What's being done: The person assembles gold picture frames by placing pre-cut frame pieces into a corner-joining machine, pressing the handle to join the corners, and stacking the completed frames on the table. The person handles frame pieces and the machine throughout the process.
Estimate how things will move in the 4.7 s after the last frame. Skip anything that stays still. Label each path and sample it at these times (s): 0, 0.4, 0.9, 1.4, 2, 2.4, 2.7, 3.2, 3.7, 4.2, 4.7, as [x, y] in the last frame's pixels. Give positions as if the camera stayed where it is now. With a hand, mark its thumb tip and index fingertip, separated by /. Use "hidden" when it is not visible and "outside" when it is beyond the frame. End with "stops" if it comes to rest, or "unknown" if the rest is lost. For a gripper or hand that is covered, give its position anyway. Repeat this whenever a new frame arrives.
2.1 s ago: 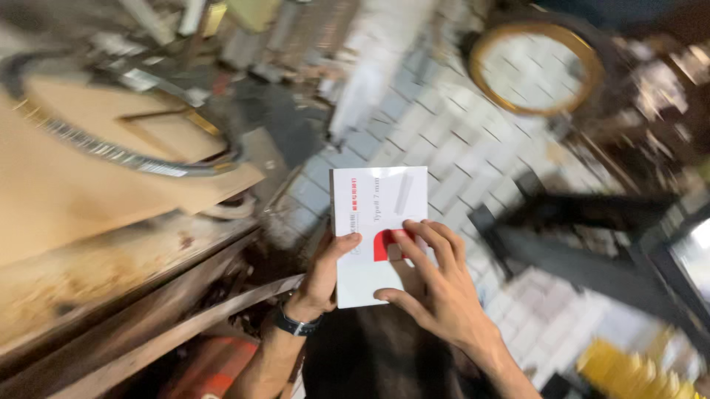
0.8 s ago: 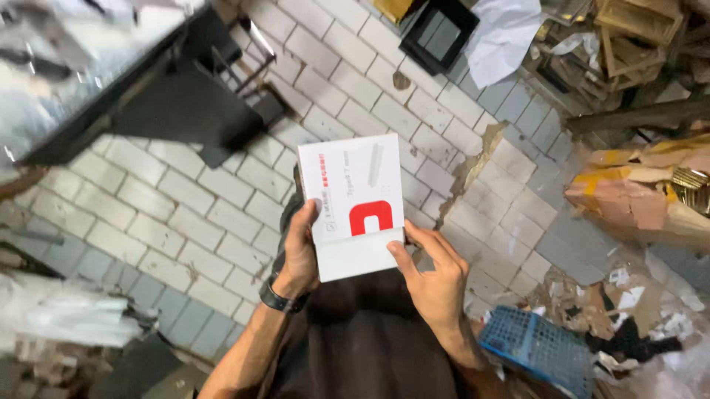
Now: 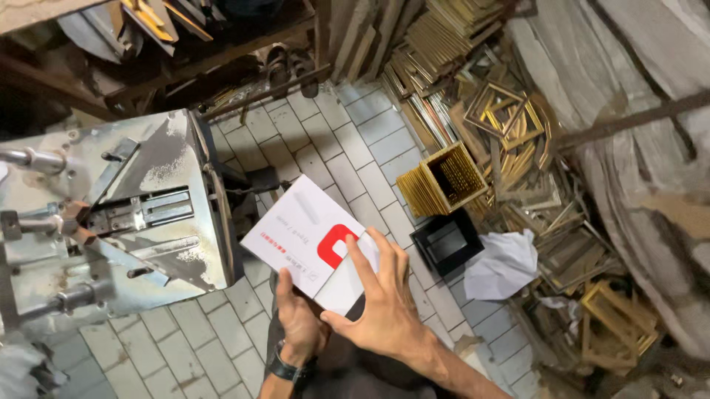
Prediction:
white cardboard nail box with red logo: [312, 241] [322, 176] [303, 127] [288, 136] [317, 148] [344, 152] [339, 157] [341, 167] [363, 141] outside outside
strip of metal V-nails: hidden hidden hidden hidden [328, 97] [352, 101] hidden hidden hidden hidden outside
left hand: [275, 270]/[299, 245] [306, 213]/[326, 179] [313, 167]/[315, 131] [316, 173]/[299, 137] [348, 169]/[331, 145] [357, 178]/[342, 149] [356, 185]/[342, 155] [355, 191]/[341, 157] [365, 179]/[363, 149] [311, 137]/[303, 116] [325, 105]/[314, 97]
right hand: [326, 322]/[350, 240] [363, 241]/[357, 168] [362, 155]/[329, 84] [347, 62]/[346, 74] [329, 105]/[321, 90] [355, 99]/[336, 94] [357, 116]/[347, 109] [387, 103]/[367, 120] [391, 109]/[378, 114] outside outside

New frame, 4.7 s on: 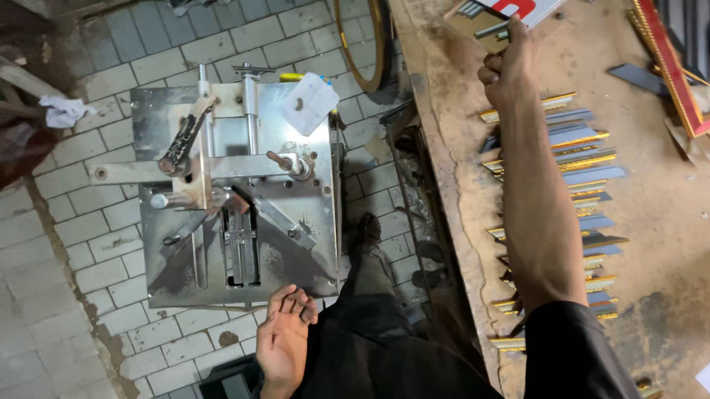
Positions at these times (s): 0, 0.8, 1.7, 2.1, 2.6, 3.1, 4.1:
strip of metal V-nails: [491, 30] [269, 336] [267, 251] [271, 236] [262, 239] hidden hidden
left hand: [273, 317]/[292, 289] [275, 345]/[274, 320] [267, 280]/[244, 249] [285, 272]/[261, 230] [276, 263]/[264, 246] [271, 264]/[263, 250] [272, 270]/[266, 259]
right hand: [513, 14]/[500, 32] [283, 347]/[278, 307] [274, 265]/[277, 268] [276, 238]/[275, 235] [265, 246]/[269, 246] [272, 247]/[264, 233] [281, 268]/[272, 253]

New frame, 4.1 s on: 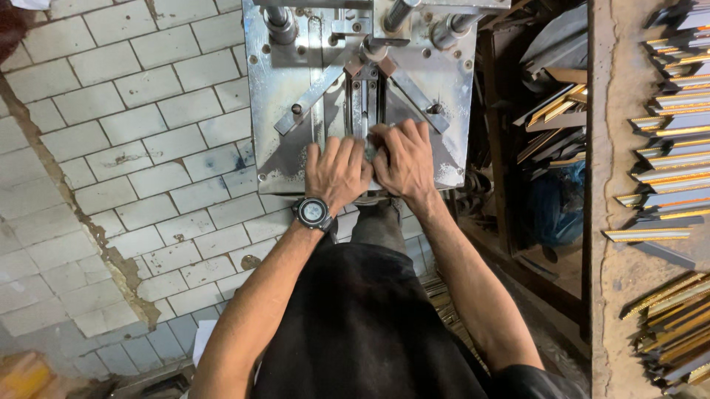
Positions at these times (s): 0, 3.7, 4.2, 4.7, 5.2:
left hand: [359, 158]/[355, 144] [270, 179]/[287, 155] [276, 176]/[296, 151] [266, 194]/[276, 185] [636, 305]/[650, 300]

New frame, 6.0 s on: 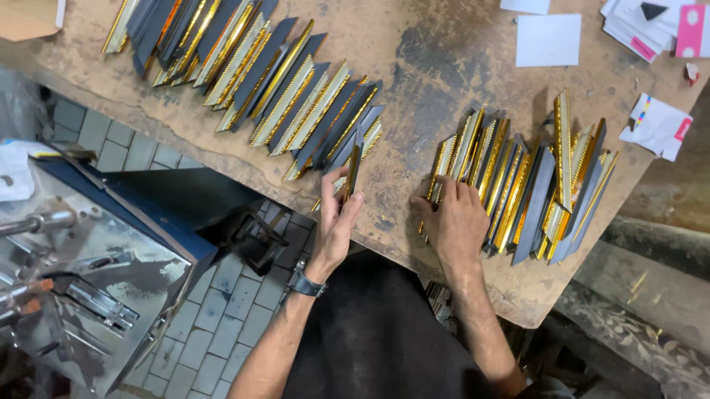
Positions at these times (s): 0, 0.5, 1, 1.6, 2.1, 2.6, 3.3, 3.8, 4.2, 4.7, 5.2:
short gold frame piece with dark back: [354, 172] [316, 198] [138, 272] [94, 331] [79, 278] [57, 271] [62, 275] [69, 273] [55, 277] [64, 283] [73, 289]
long gold frame piece with dark back: [438, 183] [372, 172] [144, 256] [115, 312] [77, 246] [78, 232] [80, 240] [85, 237] [70, 250] [103, 255] [103, 255]
short gold frame piece with dark back: hidden hidden hidden hidden hidden hidden hidden hidden hidden [133, 31] outside
long gold frame piece with dark back: hidden hidden hidden hidden hidden hidden hidden hidden hidden [497, 144] [582, 90]
left hand: [354, 193]/[352, 175] [320, 209]/[326, 194] [130, 295]/[134, 276] [58, 364]/[59, 344] [72, 298]/[50, 295] [51, 284]/[23, 282] [43, 287]/[26, 286] [54, 285]/[39, 283] [43, 299]/[30, 301] [136, 182]/[124, 160] [268, 28]/[254, 19]
right hand: [419, 198]/[444, 180] [380, 189]/[377, 163] [183, 309]/[152, 264] [88, 342]/[84, 313] [80, 262]/[50, 258] [79, 248]/[54, 245] [72, 252]/[52, 247] [80, 252]/[56, 249] [77, 267]/[61, 257] [520, 150]/[596, 144] [558, 105]/[606, 84]

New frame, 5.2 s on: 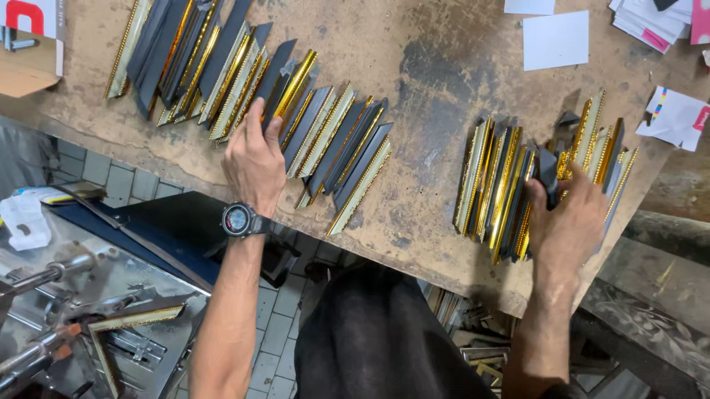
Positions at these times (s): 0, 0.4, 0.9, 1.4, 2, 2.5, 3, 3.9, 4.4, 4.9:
short gold frame piece with dark back: [105, 364] [105, 364] [105, 364] [105, 364] [105, 364] [105, 364] [105, 364] [93, 353] [117, 372] [132, 379]
long gold frame piece with dark back: [138, 317] [138, 317] [138, 317] [138, 317] [138, 317] [138, 317] [138, 317] [126, 317] [34, 336] [62, 331]
short gold frame piece with dark back: [270, 83] [189, 256] outside outside outside outside outside [5, 383] outside [3, 353]
long gold frame piece with dark back: [547, 177] [555, 273] outside outside [85, 347] [46, 318] [49, 310] [63, 322] [112, 352] [122, 359]
left hand: [276, 123]/[261, 110] [207, 276]/[204, 256] outside outside outside [18, 380]/outside [15, 380]/outside [65, 366]/[33, 362] [16, 392]/[6, 397] [20, 375]/[6, 375]
right hand: [529, 188]/[565, 175] [566, 249]/[543, 222] outside outside [106, 358]/[69, 363] [53, 334]/[30, 329] [54, 326]/[32, 322] [43, 338]/[27, 336] [56, 339]/[25, 340] [50, 328]/[30, 325]

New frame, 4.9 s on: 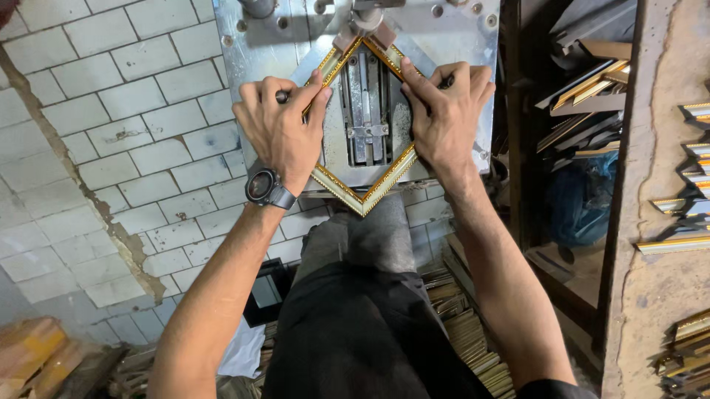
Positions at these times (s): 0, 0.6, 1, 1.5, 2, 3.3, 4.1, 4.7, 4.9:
short gold frame piece with dark back: [333, 184] [323, 209] [317, 176] [432, 211] [394, 128] [426, 107] hidden hidden hidden
long gold frame piece with dark back: [327, 75] [320, 84] [315, 70] [366, 231] [407, 189] [373, 180] outside stops
short gold frame piece with dark back: [392, 62] [385, 62] [385, 61] [313, 160] [349, 196] [297, 171] outside stops
long gold frame piece with dark back: [395, 172] [388, 169] [389, 170] [381, 90] [329, 96] [289, 79] outside stops
bunch of short gold and dark frame pieces: [688, 183] [688, 183] [688, 183] [688, 183] [688, 183] [688, 183] [688, 183] outside outside
left hand: [327, 87]/[321, 73] [325, 90]/[316, 78] [323, 84]/[315, 73] [304, 83]/[265, 48] [322, 143]/[304, 126] [293, 131]/[246, 123] outside outside outside
right hand: [406, 82]/[406, 60] [399, 86]/[405, 69] [396, 86]/[400, 68] [334, 150]/[324, 125] [421, 122]/[439, 122] [390, 115]/[398, 81] outside outside outside

